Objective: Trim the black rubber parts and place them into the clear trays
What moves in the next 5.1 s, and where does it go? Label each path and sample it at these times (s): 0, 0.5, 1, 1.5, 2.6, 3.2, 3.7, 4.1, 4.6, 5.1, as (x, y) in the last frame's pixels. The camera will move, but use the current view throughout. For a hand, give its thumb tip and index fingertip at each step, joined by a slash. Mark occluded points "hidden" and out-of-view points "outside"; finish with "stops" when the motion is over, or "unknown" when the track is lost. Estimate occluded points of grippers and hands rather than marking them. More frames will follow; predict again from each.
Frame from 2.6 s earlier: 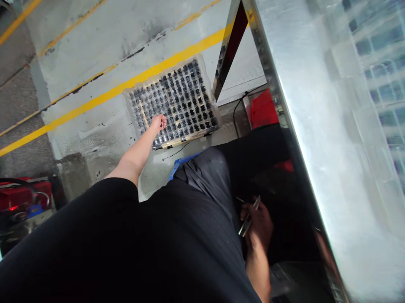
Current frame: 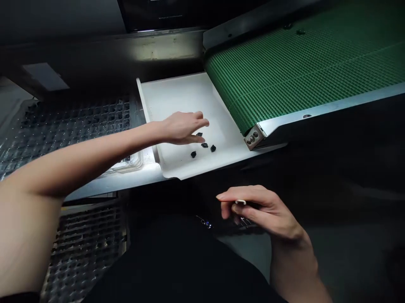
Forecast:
utility knife: (241, 204) (272, 159) (235, 128) (206, 127) (165, 104) (174, 104) (172, 109) (168, 111) stops
bunch of black rubber parts: (203, 146) (195, 153) (185, 159) (175, 166) (144, 109) (148, 103) (147, 120) (144, 122) (143, 119) (137, 118)
small black rubber part: hidden hidden hidden hidden (152, 114) (165, 104) (163, 109) (161, 110) (157, 112) (150, 113)
left hand: (202, 142)/(204, 131) (205, 153)/(211, 158) unknown
right hand: (233, 206)/(218, 198) (257, 169)/(249, 152) (226, 138)/(215, 125) (198, 128)/(186, 127) (151, 110)/(160, 113) (163, 98)/(170, 109) (161, 103)/(168, 115) (157, 106)/(166, 118) (155, 106)/(164, 120) (162, 115)/(152, 103)

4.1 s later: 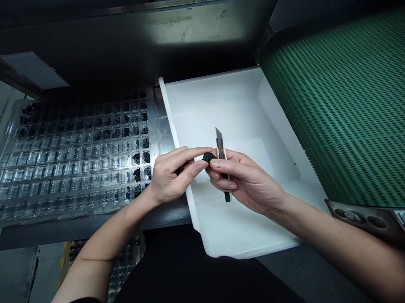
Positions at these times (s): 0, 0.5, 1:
bunch of black rubber parts: (179, 170) (176, 162) (166, 160)
small black rubber part: (208, 157) (203, 159) (190, 159)
left hand: (209, 164)/(216, 152) (204, 162)/(207, 152) (189, 156)/(192, 151)
right hand: (208, 159)/(212, 166) (206, 160)/(210, 169) (210, 164)/(197, 148)

